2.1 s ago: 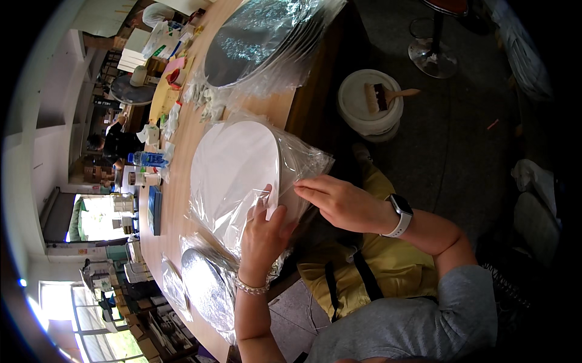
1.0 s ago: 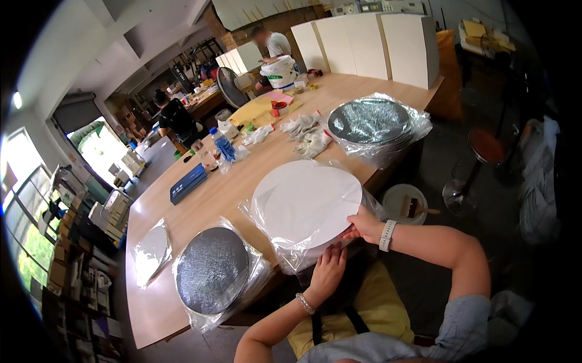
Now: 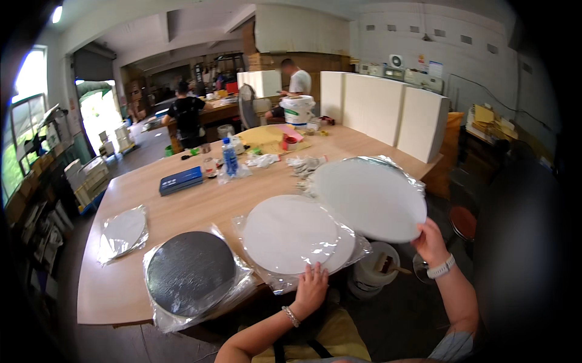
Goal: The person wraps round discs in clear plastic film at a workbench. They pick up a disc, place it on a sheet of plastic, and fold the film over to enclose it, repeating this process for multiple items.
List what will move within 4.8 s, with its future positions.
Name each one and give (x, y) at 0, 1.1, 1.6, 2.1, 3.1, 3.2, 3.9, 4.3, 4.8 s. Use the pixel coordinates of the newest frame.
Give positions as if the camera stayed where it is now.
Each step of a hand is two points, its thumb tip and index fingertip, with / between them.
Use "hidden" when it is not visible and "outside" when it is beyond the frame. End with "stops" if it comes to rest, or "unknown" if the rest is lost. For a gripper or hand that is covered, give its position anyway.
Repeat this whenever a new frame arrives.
left hand: (327, 284)/(325, 268) (210, 297)/(208, 294) (209, 305)/(200, 299) (205, 319)/(201, 316) (189, 306)/(187, 297) (205, 318)/(203, 303) (222, 311)/(215, 295) (227, 315)/(217, 293) (224, 310)/(215, 291)
right hand: (419, 224)/(414, 218) (208, 280)/(195, 276) (212, 296)/(197, 278) (213, 301)/(198, 277) (204, 288)/(196, 276) (218, 292)/(213, 288) (250, 297)/(248, 292) (254, 296)/(243, 287) (287, 318)/(284, 313)

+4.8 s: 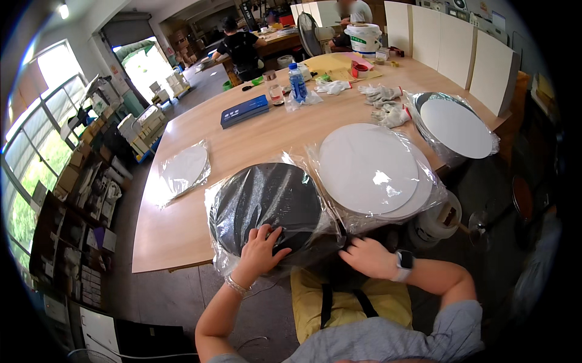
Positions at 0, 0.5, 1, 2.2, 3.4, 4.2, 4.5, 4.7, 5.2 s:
clear plastic bag of black discs: (267, 213) (268, 211) (276, 209) stops
left hand: (287, 251)/(279, 229) (283, 262)/(287, 254) (290, 248)/(288, 229) (289, 251)/(287, 235) (289, 251)/(288, 236) (288, 255)/(285, 240) (284, 249)/(288, 236) (282, 247)/(289, 237) (286, 255)/(285, 241)
right hand: (352, 262)/(349, 256) (314, 250)/(308, 237) (312, 241)/(294, 216) (315, 243)/(302, 214) stops

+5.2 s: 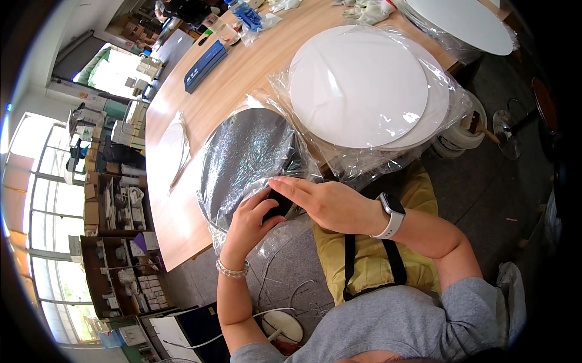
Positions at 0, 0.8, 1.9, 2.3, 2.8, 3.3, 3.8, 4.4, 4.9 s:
clear plastic bag of black discs: (249, 170) (249, 170) (249, 170) (250, 169) (249, 169) (248, 170) (248, 169) (245, 169) (235, 172)
left hand: (282, 219)/(276, 204) (284, 220)/(276, 201) (278, 217)/(278, 199) (271, 213)/(279, 197) (278, 218)/(277, 199) (273, 215)/(274, 199) (278, 217)/(275, 202) (261, 210)/(258, 191) (288, 223)/(280, 207)
right hand: (306, 203)/(275, 177) (305, 203)/(275, 176) (304, 202)/(274, 176) (304, 202)/(275, 175) (304, 202)/(275, 176) (305, 202)/(274, 177) (304, 202)/(274, 176) (283, 213)/(280, 207) (269, 166)/(273, 161)

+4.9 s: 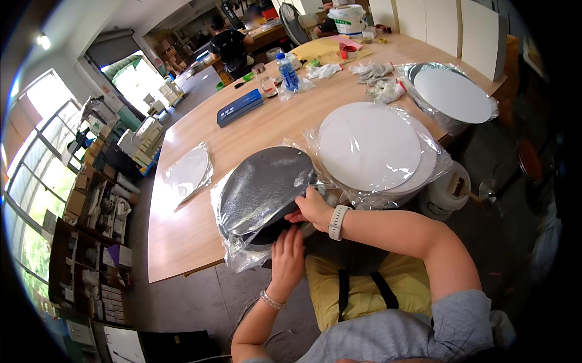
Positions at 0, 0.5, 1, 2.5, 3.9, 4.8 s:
black round disc: (268, 195) (314, 263) (444, 230) (414, 199) (415, 181) (418, 186)
clear plastic bag of black discs: (264, 197) (248, 204) (248, 209) stops
left hand: (300, 248)/(299, 232) (302, 252)/(301, 240) (371, 195)/(369, 182) (379, 215)/(368, 203) (364, 204)/(364, 211) (373, 209)/(370, 213)
right hand: (295, 197)/(297, 195) (383, 259)/(369, 249) (500, 233)/(492, 225) (455, 233)/(460, 234) (472, 203)/(482, 203) (469, 211)/(470, 205)

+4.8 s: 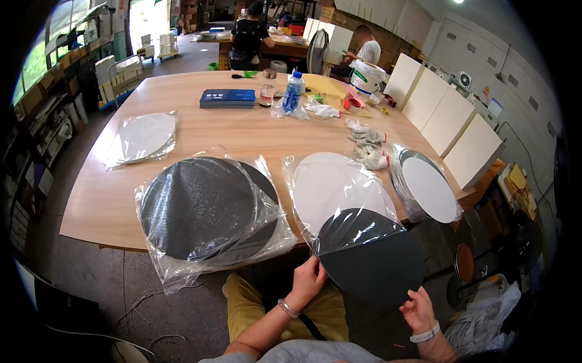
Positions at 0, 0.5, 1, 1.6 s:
black round disc: (371, 255) (369, 257) (346, 241) (334, 213)
left hand: (325, 261)/(320, 264) (332, 264)/(326, 256) (322, 266)/(326, 265) (335, 288)/(334, 294)
right hand: (410, 290)/(413, 286) (405, 297)/(406, 287) (378, 281)/(378, 276) (348, 255)/(348, 258)

